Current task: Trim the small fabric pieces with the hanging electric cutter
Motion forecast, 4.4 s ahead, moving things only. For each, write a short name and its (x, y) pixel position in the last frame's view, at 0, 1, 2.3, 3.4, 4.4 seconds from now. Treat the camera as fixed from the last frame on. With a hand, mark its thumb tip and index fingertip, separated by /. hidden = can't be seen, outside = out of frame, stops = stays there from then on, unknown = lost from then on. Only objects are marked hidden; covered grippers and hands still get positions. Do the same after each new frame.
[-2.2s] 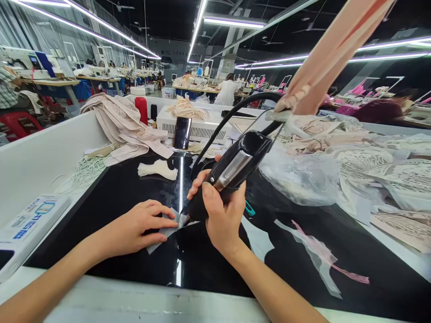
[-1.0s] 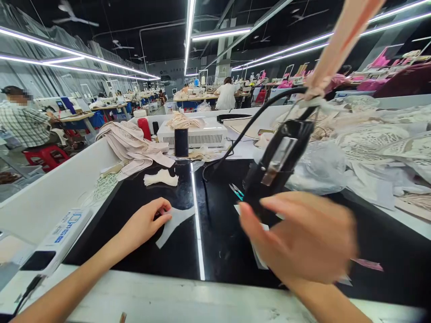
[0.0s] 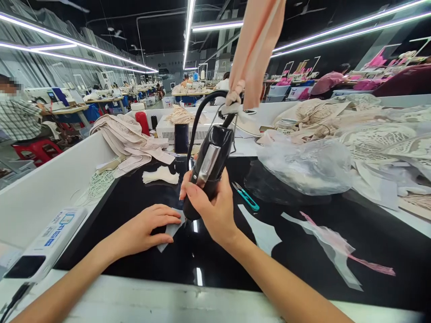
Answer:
black electric cutter: (209, 169) (214, 166) (226, 159) (298, 164) (298, 164)
pale translucent fabric piece: (172, 227) (174, 228) (174, 222) (172, 224) (164, 173)
left hand: (174, 239)/(184, 224) (175, 240)/(185, 224) (168, 220)/(175, 209) (173, 207)/(171, 209) (164, 171)/(163, 166)
right hand: (184, 183)/(197, 175) (185, 176)/(199, 171) (205, 169)/(208, 161) (183, 211)/(182, 217) (169, 169)/(168, 172)

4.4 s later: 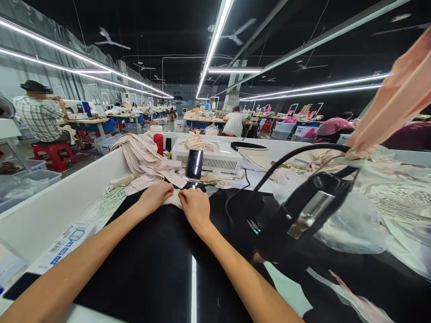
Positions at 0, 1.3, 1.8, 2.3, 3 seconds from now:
pale translucent fabric piece: (290, 292) (290, 292) (288, 300) (298, 307) (295, 309)
left hand: (176, 196)/(175, 190) (250, 310)/(249, 312) outside outside outside
right hand: (181, 194)/(180, 197) outside outside outside (294, 209)/(293, 214)

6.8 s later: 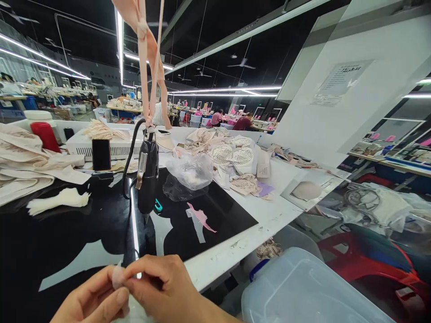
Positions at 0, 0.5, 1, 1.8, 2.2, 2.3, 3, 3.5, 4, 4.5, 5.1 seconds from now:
pale translucent fabric piece: (88, 258) (88, 258) (88, 258) (88, 258) (88, 258) (88, 258) (88, 258) (88, 258) (88, 258) (88, 258) (94, 252)
sheer mesh fabric piece: (120, 278) (106, 305) (93, 315) (77, 314) (79, 294) (79, 293) (84, 288) (84, 302) (88, 286) (80, 277) (89, 249)
right hand: (125, 286)/(115, 283) (120, 296)/(129, 287) (121, 285)/(139, 292) (116, 282)/(144, 296) (115, 279)/(128, 290) (115, 279)/(126, 288) (130, 271)/(131, 281) (92, 308)/(88, 296) (106, 265)/(109, 266) (95, 267)/(98, 271) (106, 242)/(99, 247)

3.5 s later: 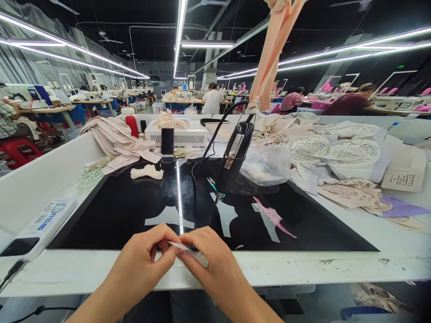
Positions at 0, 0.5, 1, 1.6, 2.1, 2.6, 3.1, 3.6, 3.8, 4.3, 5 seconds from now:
black electric cutter: (234, 157) (234, 157) (234, 157) (234, 157) (234, 157) (234, 157) (234, 157) (234, 157) (234, 157) (234, 157) (202, 154)
pale translucent fabric piece: (168, 216) (168, 216) (168, 216) (172, 216) (171, 218) (170, 219) (173, 218) (173, 218) (175, 217) (180, 225) (184, 229)
sheer mesh fabric piece: (179, 247) (183, 238) (176, 232) (172, 215) (171, 217) (170, 218) (173, 217) (173, 217) (175, 216) (180, 225) (184, 229)
left hand: (175, 244)/(178, 249) (182, 234)/(179, 243) (176, 221)/(173, 231) (165, 209)/(163, 215) (165, 212)/(163, 221) (165, 214)/(162, 223) (172, 213)/(177, 215) (173, 216)/(177, 216) (172, 218)/(176, 215) (171, 233)/(178, 220) (174, 230)/(183, 227)
right hand: (181, 254)/(177, 245) (191, 228)/(189, 230) (180, 227)/(181, 231) (181, 212)/(175, 215) (180, 212)/(176, 217) (179, 213)/(176, 218) (179, 212)/(176, 217) (179, 213)/(175, 215) (178, 213)/(175, 216) (228, 193)/(247, 176) (192, 169)/(200, 164)

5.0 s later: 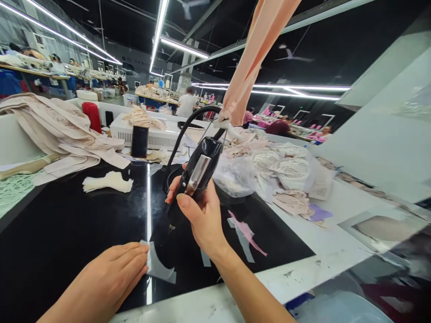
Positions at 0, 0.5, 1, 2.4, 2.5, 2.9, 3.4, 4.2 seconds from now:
black electric cutter: (195, 179) (185, 183) (190, 182) (177, 181) (176, 182) (206, 194) (239, 209) (236, 211)
left hand: (143, 270)/(155, 260) (147, 266)/(153, 262) (145, 267)/(152, 262) (146, 263)/(151, 261) (150, 265)/(152, 260) (154, 280)/(155, 260) (153, 281)/(156, 261) (166, 280)/(171, 272)
right hand: (176, 196)/(184, 184) (160, 196)/(176, 183) (163, 194)/(180, 184) (151, 189)/(168, 179) (151, 189)/(168, 179) (182, 209)/(193, 191) (211, 225)/(217, 201) (194, 228)/(211, 207)

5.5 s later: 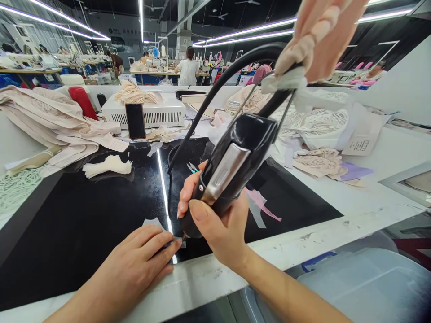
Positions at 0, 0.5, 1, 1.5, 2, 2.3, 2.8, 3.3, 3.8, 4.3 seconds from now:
black electric cutter: (228, 172) (227, 174) (233, 179) (233, 166) (146, 166) (126, 169) (125, 170) (124, 174) (118, 182) (175, 156)
pale translucent fabric piece: (165, 236) (165, 236) (164, 236) (159, 234) (139, 241) (135, 241) (135, 241) (135, 241) (132, 246) (151, 238)
sheer mesh fabric piece: (165, 236) (165, 236) (164, 236) (159, 234) (139, 241) (135, 241) (135, 241) (135, 241) (132, 246) (151, 238)
left hand: (175, 263)/(181, 244) (176, 262)/(182, 245) (176, 262)/(183, 244) (143, 258)/(152, 235) (123, 248)/(129, 240) (105, 235)/(116, 228) (103, 233)/(115, 229) (105, 233)/(116, 230) (109, 241)/(123, 236) (116, 251)/(134, 246)
right hand: (181, 197)/(206, 179) (185, 191)/(208, 181) (189, 199)/(207, 180) (190, 188)/(206, 170) (101, 195)/(129, 171) (82, 198)/(112, 172) (85, 195)/(114, 173) (87, 197)/(111, 176) (73, 212)/(106, 185) (139, 177)/(159, 160)

